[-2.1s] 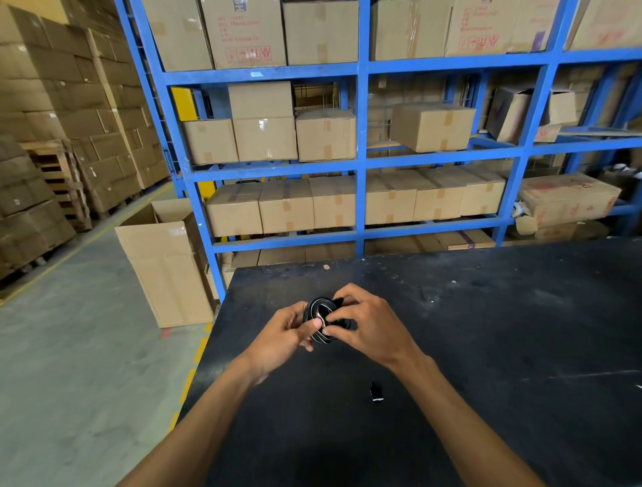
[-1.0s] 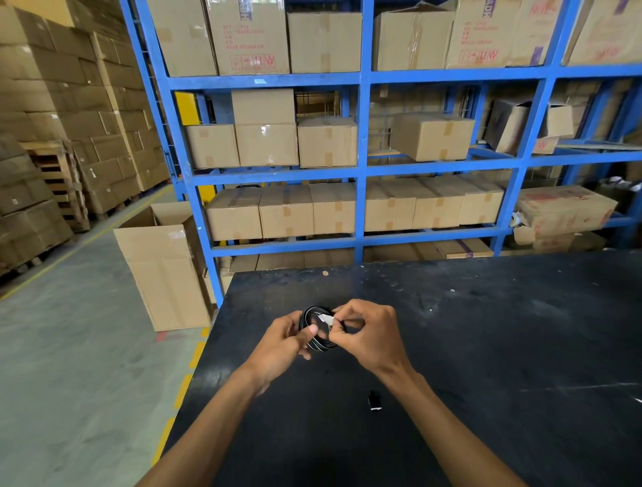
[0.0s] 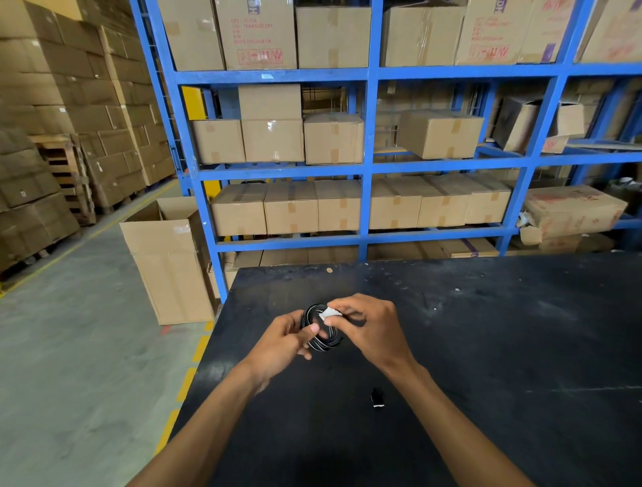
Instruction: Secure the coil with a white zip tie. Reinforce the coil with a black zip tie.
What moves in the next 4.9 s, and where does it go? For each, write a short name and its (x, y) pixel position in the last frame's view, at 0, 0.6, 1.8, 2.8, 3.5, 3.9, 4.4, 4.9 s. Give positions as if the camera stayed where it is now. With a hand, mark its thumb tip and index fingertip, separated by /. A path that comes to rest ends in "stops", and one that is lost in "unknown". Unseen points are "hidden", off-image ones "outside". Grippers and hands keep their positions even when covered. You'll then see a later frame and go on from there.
coiled black cable: (322, 327) (321, 326) (320, 343) (337, 349) (336, 348) (331, 347) (333, 353) (311, 326)
white tie strap: (330, 314) (331, 314) (331, 330) (342, 334) (339, 335) (333, 336) (335, 340) (310, 311)
black tie strap: (377, 399) (377, 399) (377, 399) (377, 399) (373, 394) (368, 402) (361, 401) (342, 341)
left hand: (318, 325)/(327, 325) (317, 322)/(325, 320) (316, 339)/(326, 338) (333, 351)/(341, 352) (334, 352)/(340, 351) (329, 353)/(336, 352) (330, 358)/(337, 357) (311, 332)/(316, 330)
right hand: (328, 317)/(329, 305) (332, 310)/(334, 303) (326, 337)/(332, 325) (377, 370)/(370, 364) (378, 389)/(370, 384) (376, 400)/(373, 397) (363, 406)/(369, 401) (334, 350)/(334, 343)

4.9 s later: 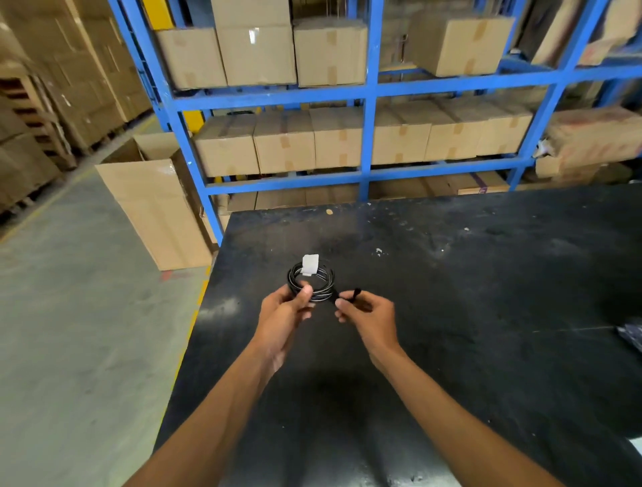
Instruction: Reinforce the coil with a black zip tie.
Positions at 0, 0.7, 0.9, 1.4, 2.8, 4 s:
coiled black cable: (311, 281) (301, 270) (304, 264) (308, 255) (328, 263) (332, 268)
white tie strap: (310, 264) (297, 250) (299, 246) (301, 238) (331, 246) (332, 247)
black tie strap: (347, 296) (343, 294) (340, 293) (341, 279) (340, 273) (347, 277)
left hand: (312, 288)/(317, 285) (304, 276)/(313, 270) (306, 274)/(313, 263) (310, 267)/(320, 258) (328, 271)/(335, 262) (331, 272)/(344, 268)
right hand: (338, 304)/(338, 298) (325, 295)/(337, 291) (320, 292)/(342, 293) (325, 283)/(339, 276) (340, 272)/(336, 267) (351, 271)/(359, 266)

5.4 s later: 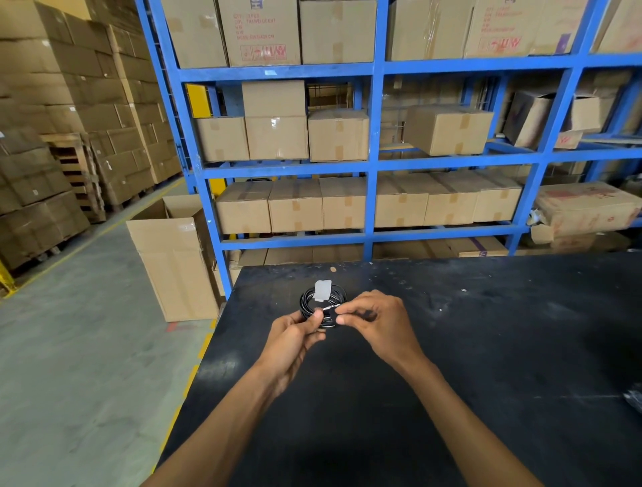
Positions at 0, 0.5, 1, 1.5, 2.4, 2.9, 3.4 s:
coiled black cable: (323, 306) (326, 313) (321, 317) (317, 326) (305, 365) (310, 418) (307, 437)
white tie strap: (322, 290) (330, 297) (324, 302) (321, 311) (305, 350) (307, 403) (303, 420)
black tie strap: (332, 314) (335, 320) (327, 325) (320, 334) hidden hidden hidden
left hand: (323, 312)/(332, 311) (325, 320)/(335, 319) (319, 321)/(328, 321) (314, 330)/(323, 331) (300, 365)/(304, 364) (298, 406)/(303, 410) (295, 420)/(302, 426)
right hand: (337, 319)/(335, 308) (337, 324)/(335, 314) (334, 322)/(331, 320) (327, 330)/(330, 332) (315, 371)/(320, 357) (325, 424)/(324, 407) (315, 429)/(323, 419)

